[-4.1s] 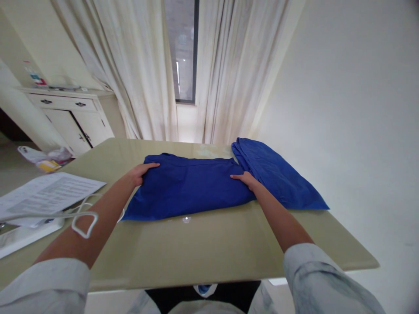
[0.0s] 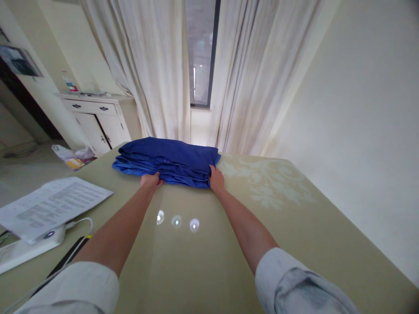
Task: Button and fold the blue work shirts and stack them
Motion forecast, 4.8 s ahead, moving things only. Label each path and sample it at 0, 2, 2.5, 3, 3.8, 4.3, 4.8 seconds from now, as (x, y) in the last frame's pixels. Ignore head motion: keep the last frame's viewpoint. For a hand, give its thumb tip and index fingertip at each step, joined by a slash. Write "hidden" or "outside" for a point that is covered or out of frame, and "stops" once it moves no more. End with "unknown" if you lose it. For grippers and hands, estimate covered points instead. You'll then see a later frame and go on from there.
stack of folded blue shirts: (168, 166) (159, 165) stops
blue work shirt with reflective stripes: hidden (241, 222) (241, 237) (241, 261) (226, 252) (209, 232) (204, 241)
right hand: (212, 175)/(210, 165) outside (271, 237)/(289, 214) (339, 230)/(353, 223) (280, 189)/(273, 182) (319, 225)/(334, 223) (318, 226)/(342, 224)

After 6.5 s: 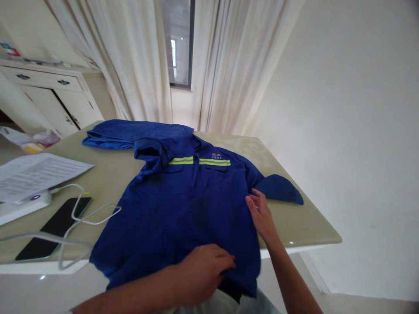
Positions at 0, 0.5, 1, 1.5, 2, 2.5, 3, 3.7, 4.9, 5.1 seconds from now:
blue work shirt with reflective stripes: (190, 214) (199, 217) (200, 200) (202, 194) (202, 192) (201, 191) (200, 192) (200, 192) (205, 193) (204, 194)
right hand: (245, 198)/(250, 190) (245, 190)/(250, 176) (212, 163)/(216, 156) (196, 156)/(197, 152) (196, 154)/(199, 153) (200, 151)/(200, 153) (200, 150)/(199, 151) (198, 151)/(199, 152) (213, 198)/(213, 199) (217, 221)/(218, 223)

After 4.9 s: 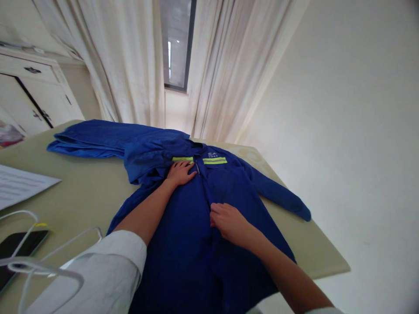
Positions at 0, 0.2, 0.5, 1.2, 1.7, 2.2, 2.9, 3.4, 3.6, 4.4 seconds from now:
left hand: (196, 172)/(194, 164) (196, 171)/(194, 163) (210, 186)/(204, 176) (208, 182)/(204, 172) (230, 248)/(230, 245) (221, 270)/(228, 261) (216, 267)/(224, 260) (226, 281)/(228, 272) (224, 278)/(226, 276) (217, 281)/(219, 279)
right hand: (214, 223)/(214, 224) (219, 255)/(220, 257) (223, 256)/(223, 258) (230, 308)/(227, 301) (236, 262)/(231, 264) (238, 272)/(232, 274) (241, 284)/(238, 287) (237, 280)/(235, 281) (232, 288)/(232, 279) (232, 288)/(226, 282)

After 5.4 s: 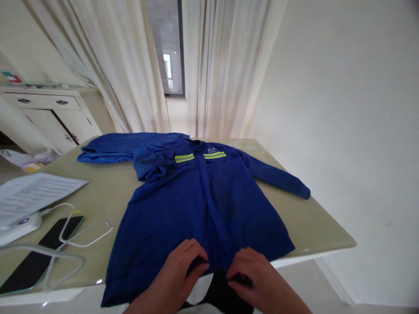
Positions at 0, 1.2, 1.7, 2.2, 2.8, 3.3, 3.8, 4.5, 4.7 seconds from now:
blue work shirt with reflective stripes: (202, 201) (201, 205) (201, 205) (202, 204) (198, 200) (196, 198) (197, 193) stops
right hand: (228, 282)/(228, 281) (234, 183)/(233, 179) (264, 173)/(277, 165) (254, 150)/(256, 143) (197, 138)/(200, 135) (198, 146)/(202, 142) (201, 142)/(200, 146) (199, 144)/(204, 140) (199, 144)/(201, 145)

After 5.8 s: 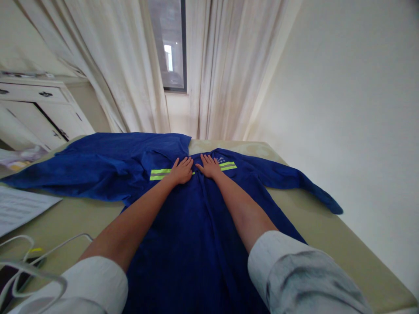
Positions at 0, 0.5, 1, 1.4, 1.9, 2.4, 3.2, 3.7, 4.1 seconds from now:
blue work shirt with reflective stripes: (202, 218) (208, 235) (207, 234) (211, 247) (212, 248) (213, 254) (211, 257) stops
left hand: (192, 170)/(194, 162) (208, 203)/(210, 192) (206, 200)/(204, 186) outside outside outside outside outside outside
right hand: (196, 165)/(201, 156) (206, 224)/(207, 195) outside/(225, 284) outside outside outside outside outside outside

